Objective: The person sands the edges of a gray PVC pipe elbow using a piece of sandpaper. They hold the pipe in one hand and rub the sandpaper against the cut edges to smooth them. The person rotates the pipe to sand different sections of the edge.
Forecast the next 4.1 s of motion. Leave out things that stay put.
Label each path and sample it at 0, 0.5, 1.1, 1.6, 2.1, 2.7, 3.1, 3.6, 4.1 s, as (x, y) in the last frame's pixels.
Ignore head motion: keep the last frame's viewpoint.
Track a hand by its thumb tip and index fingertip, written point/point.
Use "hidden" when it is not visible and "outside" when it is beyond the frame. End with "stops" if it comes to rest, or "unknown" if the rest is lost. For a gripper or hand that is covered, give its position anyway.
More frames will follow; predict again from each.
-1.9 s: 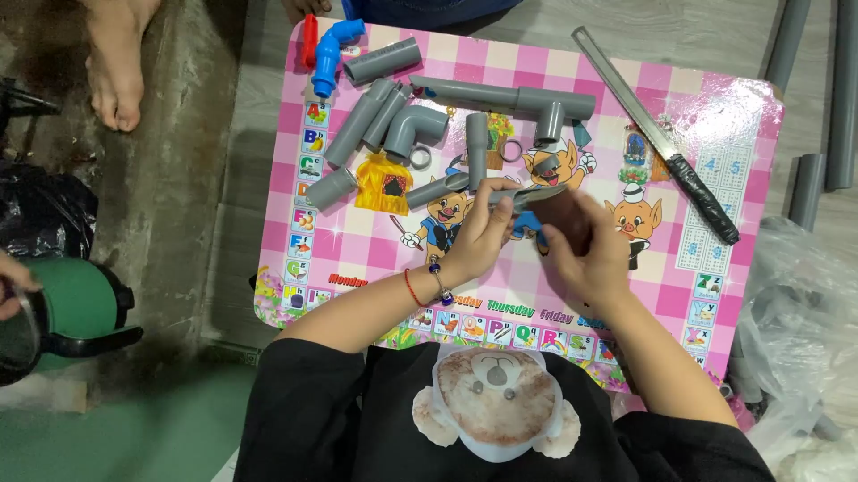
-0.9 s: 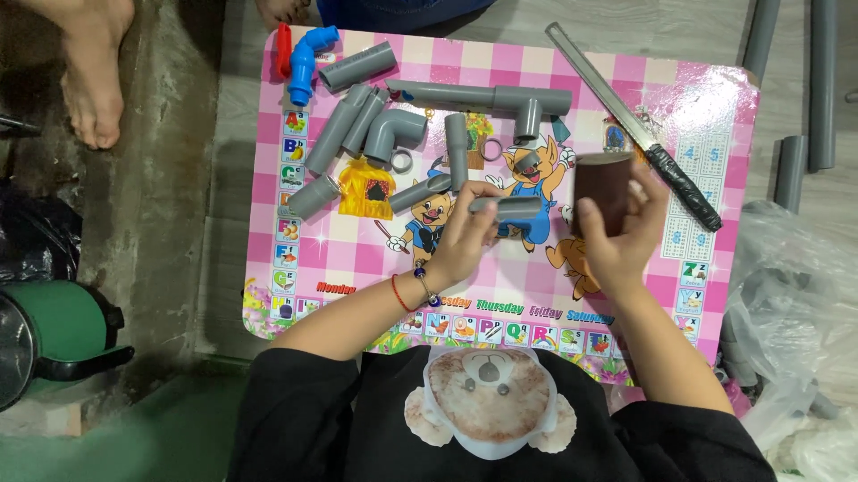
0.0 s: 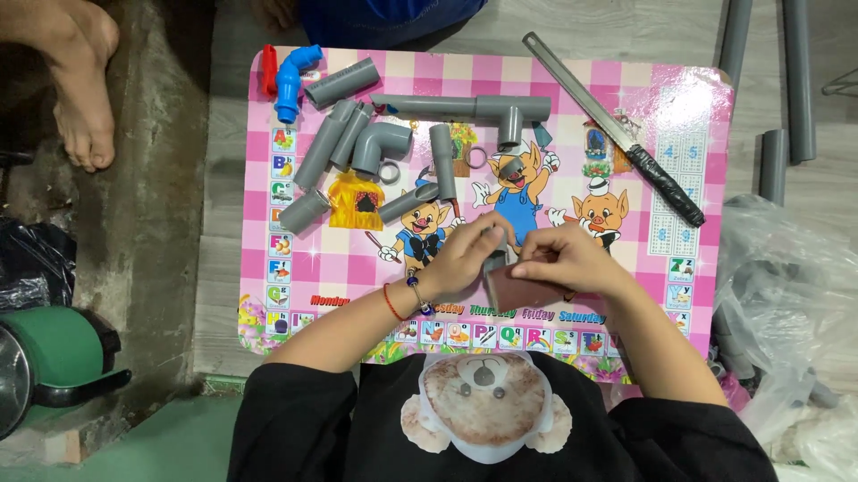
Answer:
right hand: (516, 273)/(528, 275) (522, 267)/(538, 267) (527, 262)/(543, 265) (501, 286)/(518, 282) (520, 265)/(536, 262) (510, 284)/(523, 277) (517, 267)/(534, 260) (506, 277)/(524, 266) (510, 279)/(527, 267)

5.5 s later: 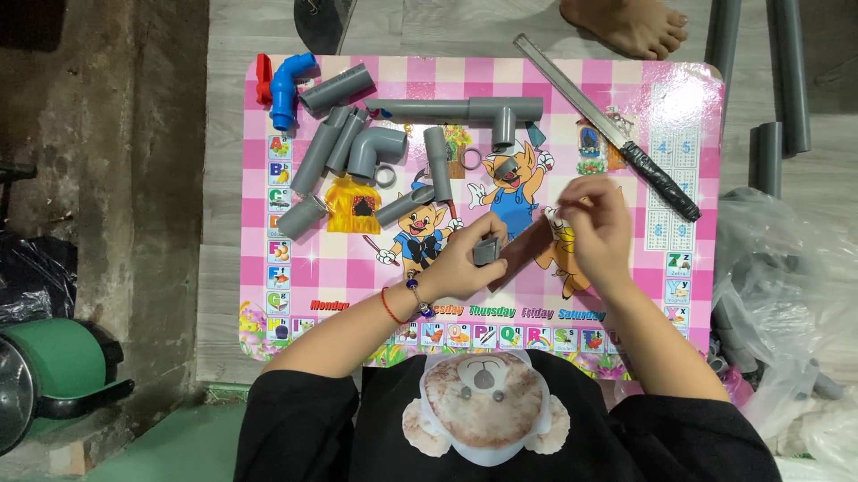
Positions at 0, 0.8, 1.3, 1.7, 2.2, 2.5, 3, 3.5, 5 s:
short gray cut PVC pipe piece: (485, 250) (483, 251) (482, 250) (482, 250) (484, 250) (483, 250) (486, 251) (465, 238) (400, 211)
folded brown sandpaper: (523, 249) (522, 245) (521, 245) (521, 245) (523, 245) (521, 245) (517, 251) (499, 215) (446, 188)
left hand: (501, 262)/(492, 250) (499, 259)/(491, 249) (500, 258)/(491, 248) (500, 259)/(490, 249) (501, 259)/(490, 249) (500, 258)/(490, 248) (502, 260)/(492, 250) (486, 235)/(474, 232) (421, 188)/(408, 203)
right hand: (569, 204)/(568, 197) (575, 233)/(567, 240) (584, 368)/(525, 329) (605, 376)/(530, 331) (605, 188)/(673, 144) (542, 271)/(581, 156) (578, 358)/(516, 253) (497, 353)/(473, 290) (492, 288)/(460, 291)

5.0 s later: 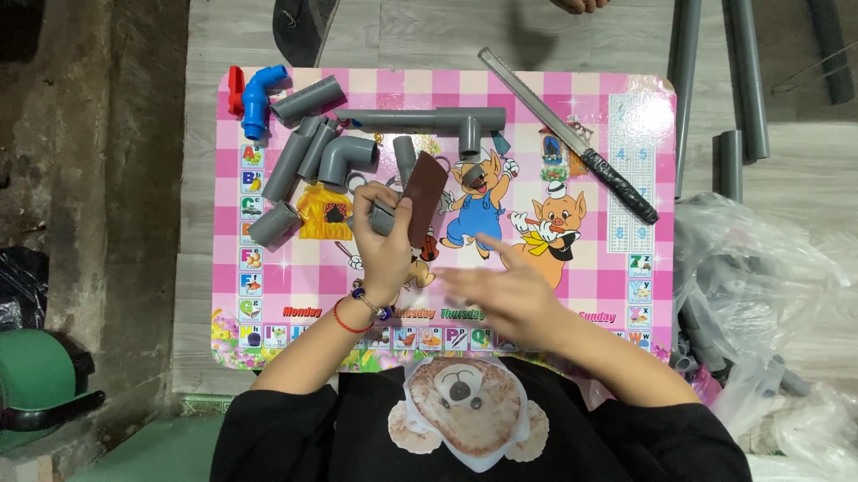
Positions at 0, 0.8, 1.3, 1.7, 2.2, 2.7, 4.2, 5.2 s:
short gray cut PVC pipe piece: (382, 218) (416, 222) (438, 224) stops
folded brown sandpaper: (424, 195) (485, 230) stops
left hand: (403, 196)/(390, 211) (474, 233)/(459, 202) (495, 306)/(512, 242) (485, 298)/(514, 263) (504, 336)/(522, 306) (503, 356)/(533, 290) (507, 396)/(554, 355) (516, 408)/(556, 374)
right hand: (473, 293)/(442, 296) (492, 283)/(480, 260) (454, 380)/(433, 358) (455, 368)/(455, 371) (465, 295)/(479, 238) (488, 302)/(492, 238) (474, 279)/(448, 248) (551, 293)/(484, 287)

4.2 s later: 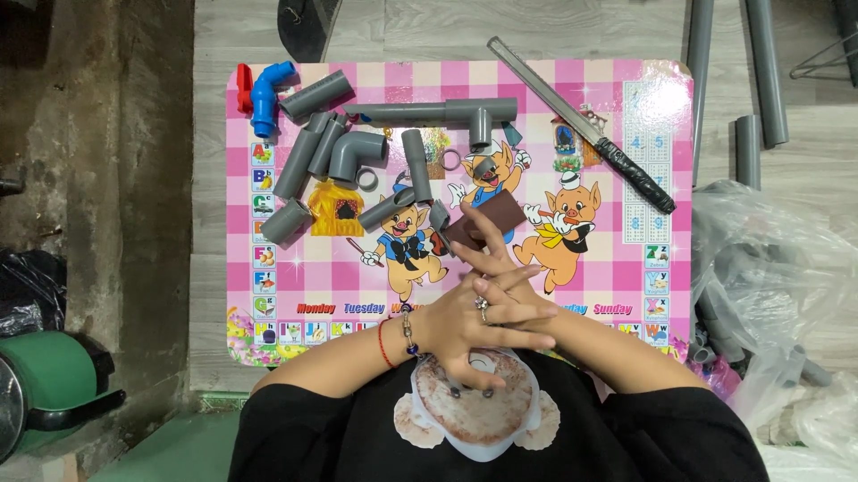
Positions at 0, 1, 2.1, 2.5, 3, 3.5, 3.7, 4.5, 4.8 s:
left hand: (506, 389)/(554, 348) (515, 401)/(554, 367) (507, 325)/(493, 340) (492, 297)/(505, 271) (433, 207)/(454, 174) (389, 319)/(446, 251) (409, 240)/(404, 204) (403, 195)/(445, 257) (391, 192)/(431, 196)
right hand: (472, 273)/(445, 241) (549, 286)/(482, 281) (522, 226)/(507, 240) (520, 256)/(507, 256) (524, 233)/(514, 228) (555, 348)/(486, 305) (587, 326)/(515, 260) (504, 240)/(496, 219) (481, 252)/(469, 228)

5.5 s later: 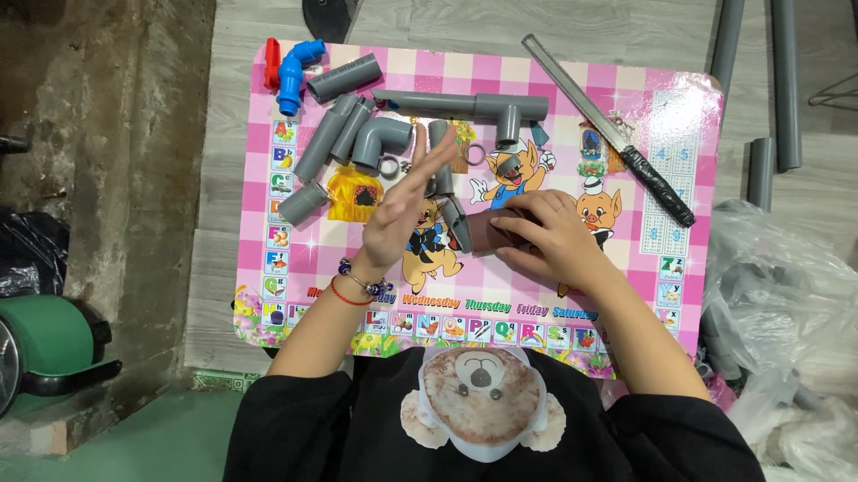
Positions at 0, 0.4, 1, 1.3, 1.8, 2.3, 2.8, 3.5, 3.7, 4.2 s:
short gray cut PVC pipe piece: (456, 224) (456, 228) (468, 195) (482, 193) (495, 222) (498, 224) (505, 234) (504, 214) stops
folded brown sandpaper: (499, 229) (529, 208) (554, 194) (552, 200) (537, 215) (536, 216) (536, 214) (558, 203) (550, 207) (588, 196)
left hand: (407, 208)/(458, 144) (438, 210)/(464, 183) (471, 211)/(457, 188) (469, 212)/(473, 187) (489, 236)/(492, 213) (488, 229)/(495, 182) (495, 250)/(494, 173) (490, 229)/(501, 207) (490, 229)/(501, 207) (495, 237)/(493, 205)
right hand: (496, 251)/(493, 219) (545, 217)/(532, 196) (558, 193)/(550, 179) (556, 199)/(549, 190) (536, 217)/(535, 208) (533, 219)/(530, 214) (532, 215)/(533, 208) (553, 204)/(557, 197) (546, 210)/(549, 205) (585, 195)/(590, 190)

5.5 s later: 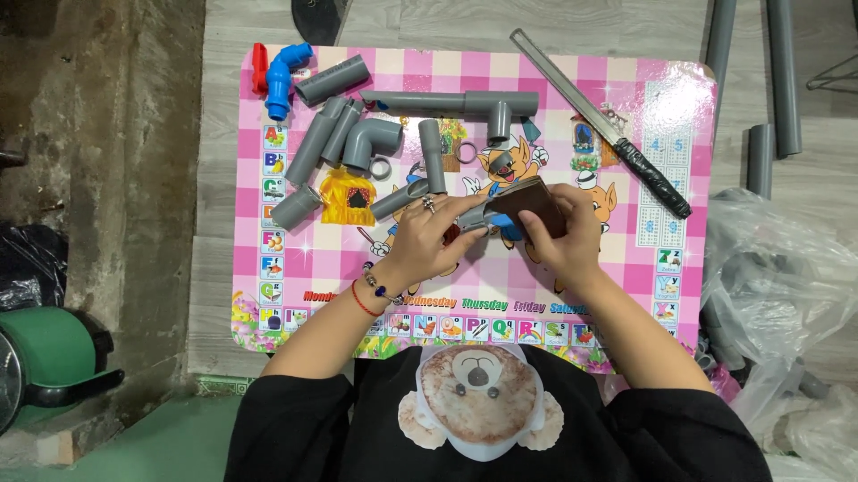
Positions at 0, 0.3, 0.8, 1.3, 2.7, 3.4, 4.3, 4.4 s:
short gray cut PVC pipe piece: (480, 216) (478, 218) (484, 214) (477, 213) (474, 199) stops
folded brown sandpaper: (527, 209) (526, 213) (511, 221) (525, 216) (501, 214) (513, 213) (494, 220) (514, 208)
left hand: (482, 228)/(481, 199) (482, 233)/(481, 202) (477, 231)/(480, 200) (471, 230)/(474, 198) (469, 219)/(461, 190) (472, 224)/(463, 198) stops
right hand: (523, 211)/(550, 191) (520, 216)/(548, 192) (509, 234)/(531, 199) (522, 214)/(521, 206) (528, 220)/(505, 192) (528, 221)/(518, 192) (511, 225)/(498, 202) (524, 214)/(518, 189)

